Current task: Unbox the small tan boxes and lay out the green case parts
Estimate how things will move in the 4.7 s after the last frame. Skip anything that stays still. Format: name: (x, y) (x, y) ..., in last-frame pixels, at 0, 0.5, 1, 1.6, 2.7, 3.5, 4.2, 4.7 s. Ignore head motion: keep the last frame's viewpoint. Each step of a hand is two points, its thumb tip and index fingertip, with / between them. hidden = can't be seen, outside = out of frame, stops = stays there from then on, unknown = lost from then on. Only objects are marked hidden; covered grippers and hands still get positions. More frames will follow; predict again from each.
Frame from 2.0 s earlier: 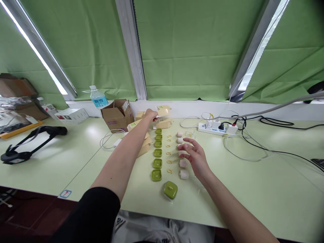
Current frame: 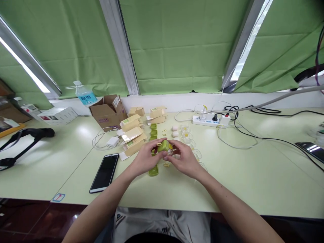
green case lid: (163, 146) (165, 143) (154, 135) (154, 135) (164, 143) (166, 146) stops
clear plastic case base: (170, 149) (172, 145) (186, 119) (179, 119) (180, 124) stops
small pale pink cylinder: hidden hidden (159, 136) (159, 136) hidden (170, 147) (170, 148) (170, 149)
left hand: (168, 151)/(168, 139) (162, 137)/(167, 136) (153, 129)/(158, 131) (152, 129)/(158, 131) (166, 139)/(166, 148) (170, 150)/(171, 138) (167, 149)/(171, 143) (167, 149)/(171, 144)
right hand: (163, 157)/(163, 143) (167, 153)/(169, 142) (182, 120)/(182, 116) (175, 121)/(178, 118) (175, 148)/(166, 145) (175, 149)/(169, 144) (172, 152)/(167, 142) (172, 153)/(169, 147)

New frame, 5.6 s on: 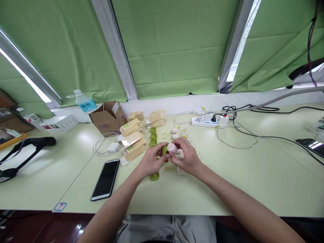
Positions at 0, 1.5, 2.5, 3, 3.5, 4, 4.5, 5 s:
green case lid: (165, 150) (156, 140) (170, 156) (170, 156) (170, 156) (170, 155) (158, 142) (149, 138)
small pale pink cylinder: (172, 148) hidden (170, 127) stops
small yellow ring handle: hidden hidden hidden hidden hidden hidden (169, 129) (162, 124)
left hand: (170, 154)/(171, 147) (159, 140)/(157, 135) (174, 163)/(176, 150) (173, 164)/(175, 151) (174, 164)/(176, 152) (174, 163)/(175, 150) (161, 146)/(159, 136) (155, 143)/(149, 134)

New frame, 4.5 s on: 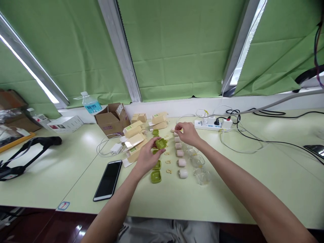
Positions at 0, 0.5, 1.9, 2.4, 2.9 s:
green case lid: (161, 144) (152, 138) (157, 133) (164, 127) (163, 128)
small yellow ring handle: (172, 132) (165, 126) (166, 132) stops
left hand: (164, 148)/(161, 138) (158, 145)/(152, 136) (159, 136)/(159, 130) (163, 130)/(162, 129) (162, 130)/(161, 131)
right hand: (176, 130)/(176, 131) (169, 132)/(167, 132) (193, 154)/(188, 153) stops

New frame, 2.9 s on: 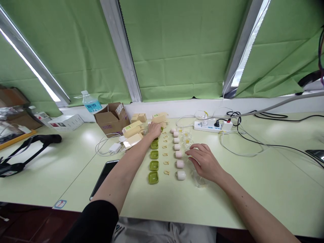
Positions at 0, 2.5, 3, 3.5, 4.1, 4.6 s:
small tan box: (135, 118) hidden (137, 118) (146, 104) (176, 149) (172, 154)
right hand: (192, 157)/(185, 155) (190, 159)/(183, 157) (191, 158)/(183, 157) (190, 156)/(185, 152) (173, 155)/(178, 140) (179, 160)/(174, 145)

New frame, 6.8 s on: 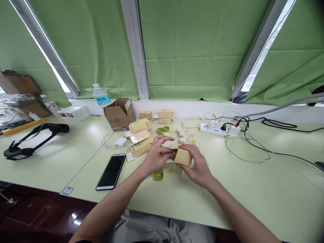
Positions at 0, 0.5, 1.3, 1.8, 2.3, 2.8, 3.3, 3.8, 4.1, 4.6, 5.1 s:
small tan box: (183, 157) (184, 152) (179, 160) (194, 142) (189, 140) (184, 135) (186, 140) stops
green case lid: hidden (168, 144) (161, 139) (177, 176) (179, 187) stops
clear plastic case base: hidden (174, 146) (165, 139) (175, 183) (179, 194) stops
left hand: (173, 152)/(178, 154) (163, 141)/(162, 142) (160, 135)/(156, 136) (173, 172)/(177, 174) (176, 186)/(182, 182) (179, 143)/(178, 133) (180, 149)/(178, 140) (181, 150)/(178, 142) (181, 155)/(175, 144) (176, 150)/(177, 146) (176, 153)/(181, 146)
right hand: (177, 163)/(179, 148) (180, 158)/(183, 147) (179, 166)/(182, 155) (191, 147)/(197, 140) (195, 139)/(189, 141) (188, 142)/(185, 134) (188, 146)/(185, 136) (187, 147)/(184, 136) (187, 147)/(187, 135) (191, 141)/(190, 135) (191, 140)/(190, 137)

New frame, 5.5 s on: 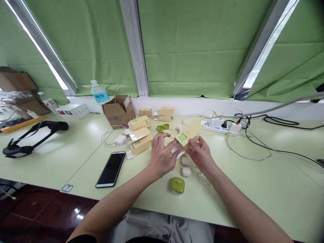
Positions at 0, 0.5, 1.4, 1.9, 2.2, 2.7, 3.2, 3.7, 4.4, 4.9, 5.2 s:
small tan box: (188, 134) (187, 136) (166, 108) (164, 117) (165, 116) (163, 120) stops
green case lid: (178, 184) (178, 184) (178, 184) (178, 184) (178, 184) (178, 184) (178, 184) (178, 156) (176, 152) (166, 144) (167, 145)
clear plastic case base: (177, 193) (177, 193) (177, 193) (177, 193) (177, 193) (177, 193) (179, 177) (181, 163) (183, 154) (193, 149) (207, 137)
left hand: (178, 149)/(179, 142) (178, 148)/(178, 146) (158, 111)/(158, 109) (160, 115)/(157, 113) (160, 116)/(158, 113) (161, 111)/(162, 109) (181, 201)/(185, 180) (182, 165)/(185, 155) (174, 148)/(181, 145) (164, 137)/(168, 137) (166, 138)/(170, 139)
right hand: (189, 139)/(190, 133) (186, 141)/(186, 136) (188, 139)/(188, 136) (186, 141)/(186, 137) (185, 141)/(185, 138) (187, 140)/(187, 139) (187, 147)/(185, 148) (179, 166)/(178, 144) (175, 161)/(179, 143) (190, 148)/(192, 135) (203, 137)/(208, 132)

